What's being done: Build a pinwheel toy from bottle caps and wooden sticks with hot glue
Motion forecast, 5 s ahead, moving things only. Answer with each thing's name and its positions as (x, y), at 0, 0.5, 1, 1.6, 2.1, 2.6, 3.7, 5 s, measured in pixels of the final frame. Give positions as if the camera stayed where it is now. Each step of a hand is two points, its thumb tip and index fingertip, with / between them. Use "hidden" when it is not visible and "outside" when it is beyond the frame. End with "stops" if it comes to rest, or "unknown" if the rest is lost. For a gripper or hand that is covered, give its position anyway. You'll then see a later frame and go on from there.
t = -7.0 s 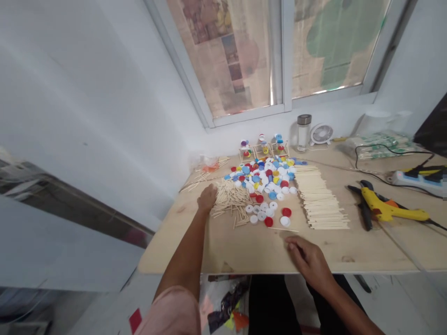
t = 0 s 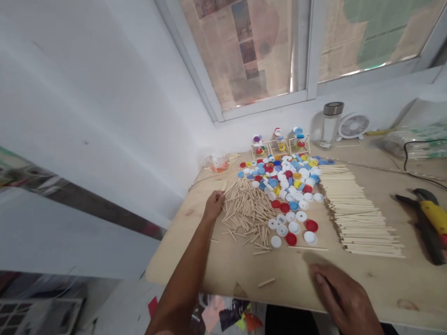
left hand: (223, 196)/(223, 199) (232, 206)/(232, 208) (231, 205)/(232, 207) (234, 205)/(235, 206) (236, 204)/(237, 206) (234, 205)/(236, 206) (250, 229)/(250, 230) (266, 331)/outside
right hand: (318, 283)/(311, 273) (321, 281)/(312, 272) (322, 280)/(313, 271) (322, 280)/(313, 271) (322, 280)/(313, 271) (322, 280)/(312, 271) (318, 278)/(310, 263) outside

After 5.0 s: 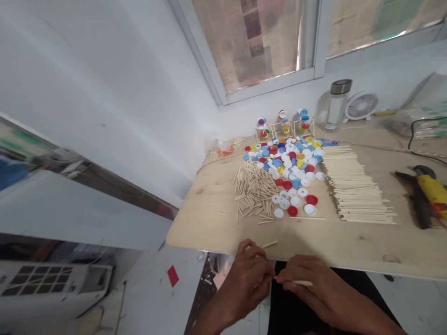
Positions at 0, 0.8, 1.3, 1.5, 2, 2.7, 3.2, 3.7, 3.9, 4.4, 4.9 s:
small bunch of wooden sticks: (297, 282) (308, 245) (309, 244) (311, 242) (328, 262) (352, 320) outside outside outside (345, 334) (348, 312)
left hand: (267, 272)/(274, 283) (236, 190)/(237, 191) (234, 190)/(235, 193) (249, 209)/(250, 212) (300, 262)/(302, 261) (323, 292)/(324, 288) (327, 304)/(332, 298) (312, 305)/(319, 298) (308, 304)/(313, 294) (308, 294)/(315, 300) (312, 291)/(318, 291)
right hand: (286, 288)/(276, 294) (300, 248)/(296, 258) (299, 247)/(299, 260) (301, 244)/(299, 258) (319, 262)/(308, 260) (343, 321)/(329, 305) outside/(345, 328) outside outside (336, 331)/(317, 316) (342, 316)/(331, 321)

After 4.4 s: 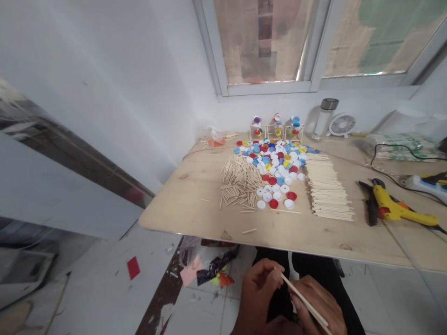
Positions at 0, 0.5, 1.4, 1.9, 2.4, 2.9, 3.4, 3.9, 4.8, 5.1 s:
small bunch of wooden sticks: (305, 301) (309, 286) (307, 285) (307, 286) (318, 286) (313, 286) (311, 285) (311, 286) (313, 290) (320, 297)
left hand: (279, 271)/(283, 277) (282, 269)/(286, 272) (279, 270)/(285, 278) (272, 269)/(279, 273) (244, 238)/(246, 234) (241, 214)/(241, 217) (208, 204)/(205, 196) (229, 199)/(224, 188) (258, 232)/(258, 231) (282, 219)/(282, 216)
right hand: (297, 301)/(284, 288) (304, 289)/(294, 293) (302, 281)/(292, 288) (303, 281)/(293, 290) (314, 284)/(305, 294) (310, 282)/(300, 290) (307, 282)/(297, 287) (308, 284)/(297, 290) (311, 286)/(298, 293) (318, 292)/(304, 298)

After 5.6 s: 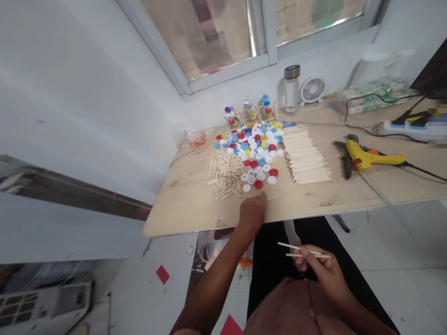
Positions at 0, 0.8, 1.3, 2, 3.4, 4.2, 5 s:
small bunch of wooden sticks: (305, 252) (300, 252) (300, 252) (308, 259) (300, 275) (302, 291) (314, 292)
thin wooden skewer: (270, 198) (250, 200) (238, 201) (248, 215) hidden hidden hidden
left hand: (262, 204)/(262, 203) (230, 196)/(229, 197) (230, 205)/(231, 206) (242, 222)/(245, 223) (287, 269)/(289, 267) (286, 266)/(298, 260) (306, 309)/(310, 302)
right hand: (300, 249)/(293, 257) (296, 248)/(290, 255) (296, 248)/(289, 256) (303, 254)/(294, 260) (294, 267)/(294, 282) (292, 286)/(282, 280) (304, 295)/(294, 291)

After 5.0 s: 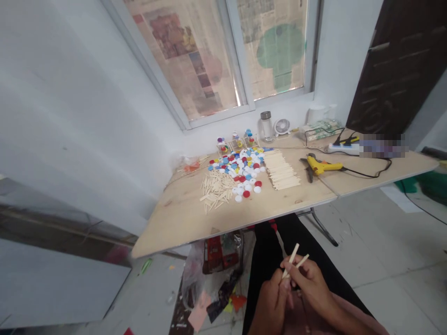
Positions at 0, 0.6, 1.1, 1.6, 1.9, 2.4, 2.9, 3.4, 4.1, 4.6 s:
small bunch of wooden sticks: (292, 262) (287, 250) (270, 225) (264, 178) (265, 179) (262, 177) (260, 181) stops
left hand: (288, 280)/(294, 283) (282, 267)/(287, 283) (265, 238)/(268, 250) (260, 187)/(258, 188) (263, 190)/(261, 193) (263, 184)/(258, 188) (236, 203)/(238, 204) (238, 202)/(237, 196) (235, 181)/(235, 178) (240, 180)/(240, 173)
right hand: (283, 263)/(279, 270) (278, 252)/(280, 266) (281, 239)/(275, 247) (283, 242)/(278, 250) (283, 244)/(278, 251) (283, 244)/(278, 253) (282, 228)/(276, 233) (255, 197)/(256, 204) stops

